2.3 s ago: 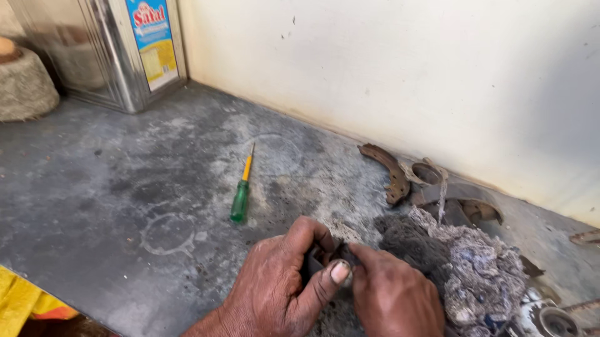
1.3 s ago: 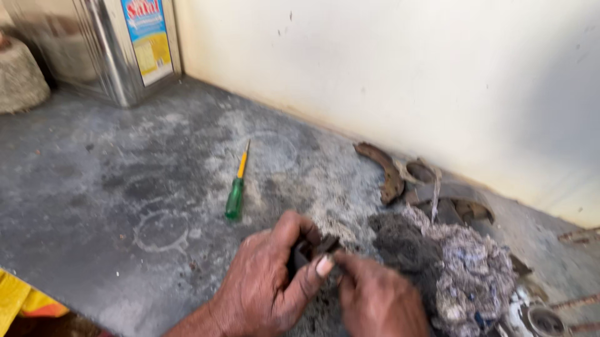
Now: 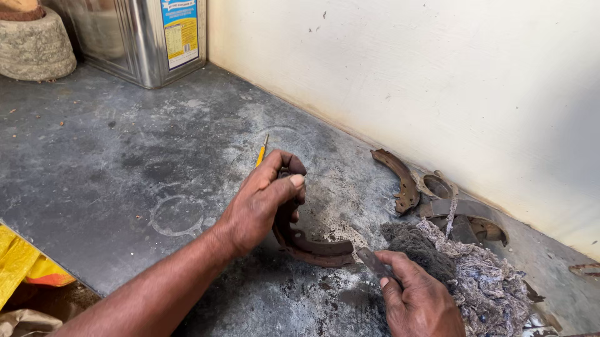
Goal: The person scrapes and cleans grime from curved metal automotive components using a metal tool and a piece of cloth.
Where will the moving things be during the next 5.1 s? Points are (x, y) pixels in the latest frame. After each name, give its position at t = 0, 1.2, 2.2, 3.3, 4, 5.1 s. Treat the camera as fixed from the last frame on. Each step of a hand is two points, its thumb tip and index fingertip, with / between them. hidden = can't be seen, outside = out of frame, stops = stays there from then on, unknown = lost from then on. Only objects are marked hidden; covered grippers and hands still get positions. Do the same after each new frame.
curved rusty brake shoe: (292, 243) (283, 254) (289, 256) (299, 258) (307, 257) (315, 245)
flat metal scraper blade: (375, 265) (373, 272) (343, 283) (341, 293) (352, 270) (326, 297)
left hand: (300, 177)/(301, 176) (292, 159)/(297, 188) (298, 169)/(312, 185) (329, 177)/(331, 182) (319, 230)/(315, 216) (318, 316)/(306, 223)
right hand: (378, 277)/(377, 252) (389, 295)/(384, 267) (367, 306)/(358, 282) (366, 321)/(346, 297) (374, 314)/(372, 289) (340, 332)/(329, 298)

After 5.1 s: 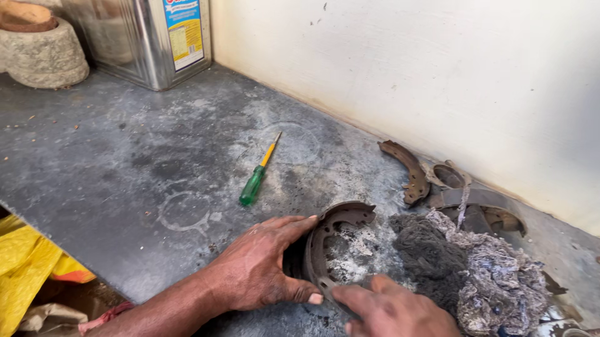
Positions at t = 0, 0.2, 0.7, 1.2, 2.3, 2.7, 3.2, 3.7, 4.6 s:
flat metal scraper blade: (332, 289) (327, 275) (333, 284) (336, 293) (323, 280) (320, 267) (323, 255) (334, 280) (347, 286)
right hand: (346, 324)/(335, 291) (345, 307)/(338, 284) (356, 309)/(342, 288) (361, 328)/(348, 304) (340, 309)/(332, 284) (337, 292)/(326, 274) (333, 282)/(328, 261) (354, 303)/(344, 283) (364, 315)/(359, 293)

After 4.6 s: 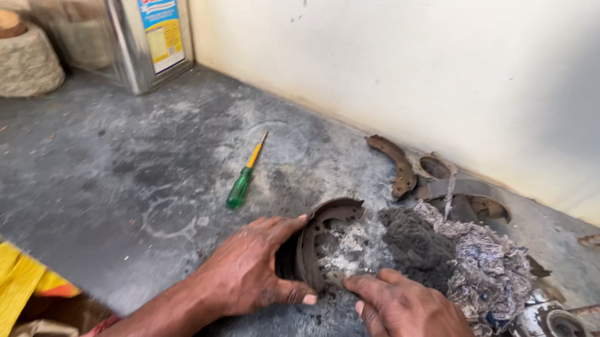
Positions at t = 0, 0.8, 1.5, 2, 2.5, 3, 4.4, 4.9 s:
curved rusty brake shoe: (310, 234) (309, 229) (312, 229) (314, 231) (314, 222) (313, 237) (314, 252) (313, 251)
flat metal scraper blade: (339, 279) (320, 274) (323, 274) (321, 277) (331, 275) (338, 278) (327, 251) (323, 253)
left hand: (314, 304)/(302, 212) (317, 305)/(304, 211) (319, 305)/(306, 211) (314, 306)/(299, 216) (318, 300)/(305, 258) (308, 201)/(299, 189) (320, 216)/(316, 222) (316, 216)/(314, 220)
right hand: (357, 306)/(351, 285) (342, 304)/(329, 282) (347, 298)/(332, 280) (342, 303)/(328, 282) (346, 303)/(344, 282) (355, 305)/(350, 286) (345, 272)/(338, 259) (341, 274)/(339, 261)

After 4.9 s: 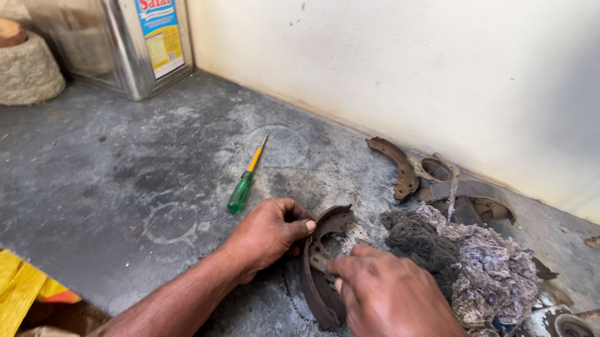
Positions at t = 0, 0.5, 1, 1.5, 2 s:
flat metal scraper blade: (322, 264) (323, 252) (327, 267) (326, 249) (330, 252)
right hand: (339, 285)/(338, 272) (335, 273)/(330, 250) (352, 293)/(344, 275) (343, 276)/(335, 256) (348, 276)/(339, 260)

